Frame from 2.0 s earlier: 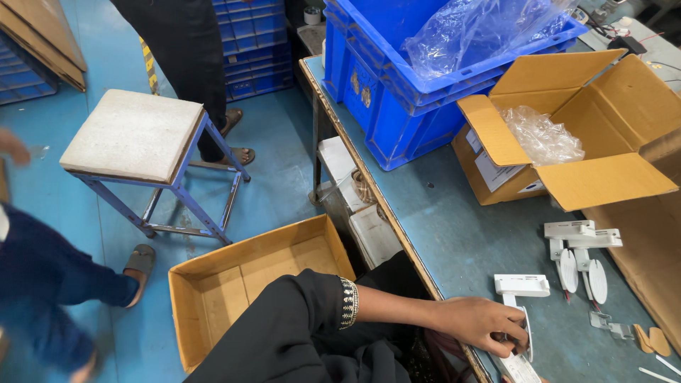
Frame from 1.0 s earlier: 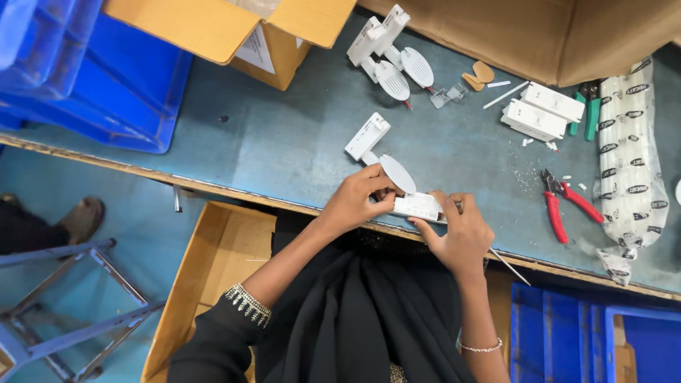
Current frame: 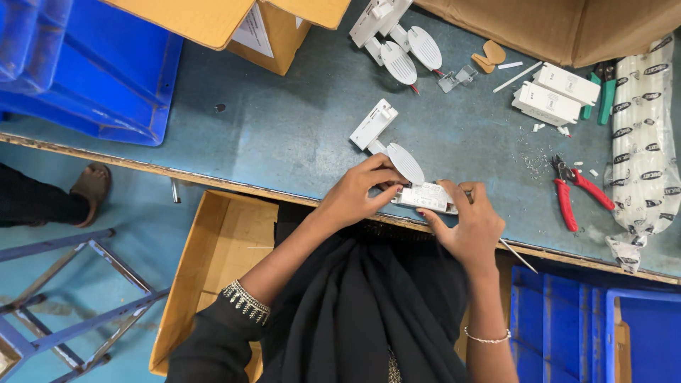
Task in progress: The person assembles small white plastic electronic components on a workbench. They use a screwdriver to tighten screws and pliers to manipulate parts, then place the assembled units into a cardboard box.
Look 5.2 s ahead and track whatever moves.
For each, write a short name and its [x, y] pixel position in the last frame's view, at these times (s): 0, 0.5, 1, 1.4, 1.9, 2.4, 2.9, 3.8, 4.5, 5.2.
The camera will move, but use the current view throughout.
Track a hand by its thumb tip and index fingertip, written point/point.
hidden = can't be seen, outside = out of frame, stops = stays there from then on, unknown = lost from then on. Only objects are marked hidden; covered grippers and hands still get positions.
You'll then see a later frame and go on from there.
yellow-handled screwdriver: [500, 240] [467, 221] [506, 228] [488, 197] [472, 181] [467, 176] [470, 179] [486, 185] [498, 186] [498, 146]
right hand: [419, 210]/[444, 183] [458, 190]/[470, 211] outside/[602, 275] [623, 217]/[566, 232] [594, 183]/[547, 224] [583, 169]/[532, 207] [586, 167]/[525, 212] [582, 148]/[529, 198] [591, 149]/[534, 198] [506, 200]/[506, 210]

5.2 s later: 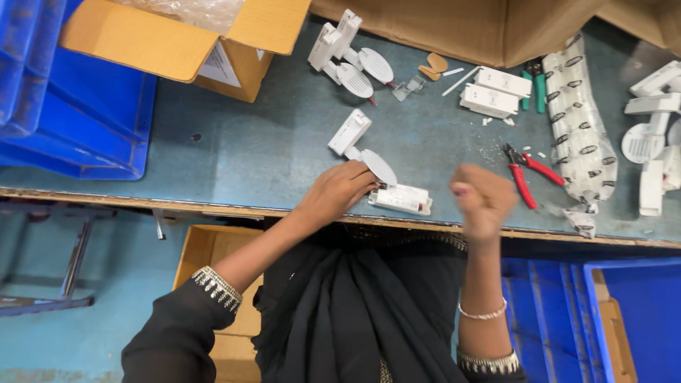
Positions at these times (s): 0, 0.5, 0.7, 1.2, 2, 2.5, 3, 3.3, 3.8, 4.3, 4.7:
white light fixture with oval head: [359, 153] [348, 165] [347, 166] [350, 166] [369, 147] [375, 135] [378, 139] [376, 140] [372, 144] stops
white rectangular driver module: [402, 199] [402, 190] [405, 186] [407, 177] [424, 153] [418, 167] [417, 160] [417, 158] [423, 146] stops
yellow-handled screwdriver: [442, 135] [445, 125] [430, 146] stops
small clear plastic cover: [401, 93] [401, 93] [401, 93] [414, 87] hidden hidden hidden hidden hidden hidden hidden
left hand: [374, 189]/[377, 177] [373, 210]/[371, 185] [384, 205]/[375, 185] [390, 203]/[378, 182] [401, 174]/[392, 171] [399, 167]/[393, 140] [396, 153]/[368, 142] [398, 156]/[369, 162] [400, 159]/[375, 168] [392, 160]/[379, 170] [393, 164]/[384, 170]
right hand: [463, 184]/[467, 195] [402, 133]/[412, 131] [399, 114]/[404, 86] [419, 100]/[417, 89] [434, 138]/[432, 126] [432, 164]/[435, 145] [435, 157]/[433, 138] [435, 152]/[433, 134] [426, 118]/[419, 112] [423, 115]/[415, 114] [426, 119]/[418, 119]

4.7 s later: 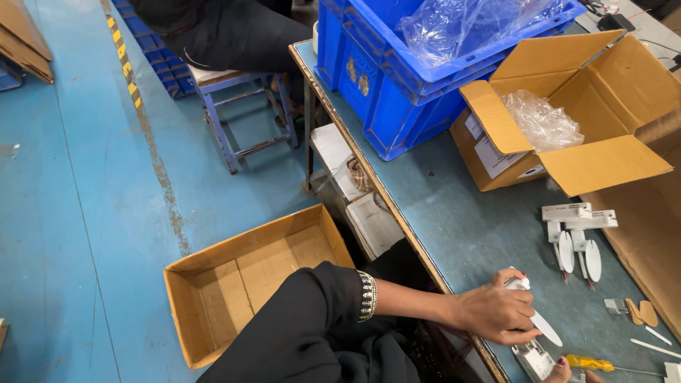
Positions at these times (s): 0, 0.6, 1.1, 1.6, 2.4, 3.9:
left hand: [535, 339]/[518, 334] [538, 341]/[543, 325] [536, 341]/[542, 323] [536, 340]/[542, 325] [533, 343]/[532, 329] [531, 337]/[528, 325]
right hand: [566, 344]/[556, 335] [570, 353]/[558, 345] [569, 352]/[553, 345] [563, 352]/[570, 350] [562, 348]/[568, 344] [567, 350]/[575, 346]

